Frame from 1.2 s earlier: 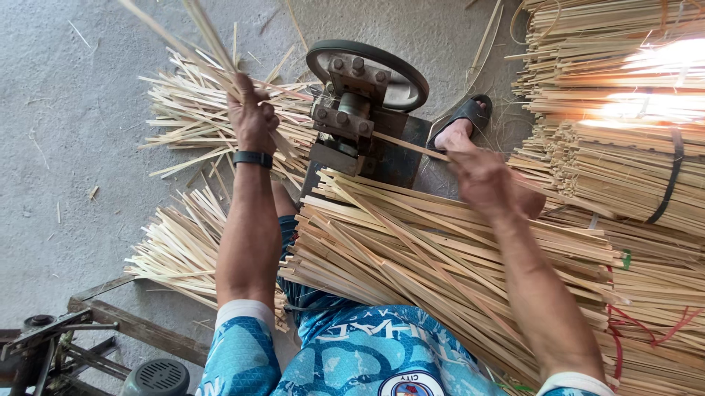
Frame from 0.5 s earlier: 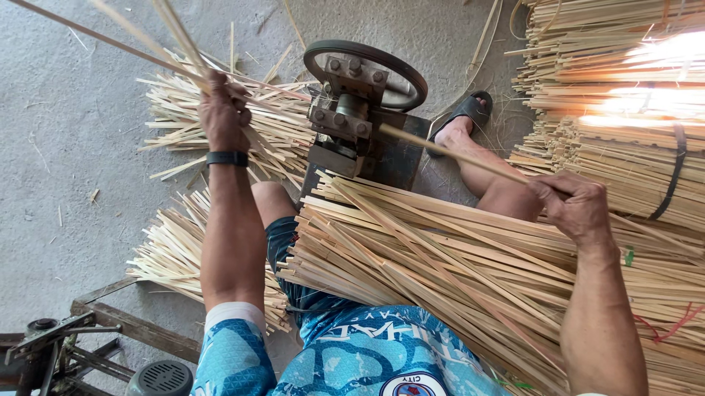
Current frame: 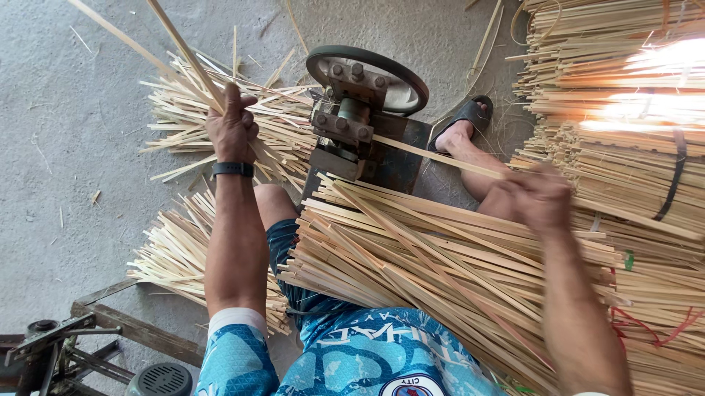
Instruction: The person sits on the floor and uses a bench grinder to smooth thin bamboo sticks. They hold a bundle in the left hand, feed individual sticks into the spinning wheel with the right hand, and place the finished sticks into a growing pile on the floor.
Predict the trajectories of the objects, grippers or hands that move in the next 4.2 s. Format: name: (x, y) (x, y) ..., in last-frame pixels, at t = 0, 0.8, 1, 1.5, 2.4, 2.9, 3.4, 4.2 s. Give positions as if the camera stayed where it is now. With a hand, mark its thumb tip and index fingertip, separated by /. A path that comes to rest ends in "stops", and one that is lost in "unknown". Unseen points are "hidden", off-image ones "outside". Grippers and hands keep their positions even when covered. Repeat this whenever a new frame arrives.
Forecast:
bundle of bamboo sticks: (216, 101) (227, 78) (211, 89) (249, 83) (246, 84) (209, 74) (245, 87) (200, 84)
thin bamboo stick: hidden (534, 199) (533, 186) (398, 135) hidden hidden hidden hidden
thin bamboo stick: hidden hidden hidden (486, 205) (404, 140) hidden hidden hidden
thin bamboo stick: hidden hidden hidden hidden hidden (504, 206) (456, 156) hidden
left hand: (227, 86)/(233, 94) (231, 71)/(249, 78) (210, 75)/(230, 85) (260, 70)/(269, 81) (261, 72)/(265, 83) (213, 68)/(225, 76) (266, 83)/(267, 83) (206, 75)/(220, 87)
right hand: (491, 178)/(498, 171) (514, 194)/(518, 192) (507, 172)/(511, 175) (457, 200)/(458, 197) (437, 204)/(440, 198) (496, 204)/(496, 200) (441, 176)/(440, 169) (463, 170)/(463, 161)

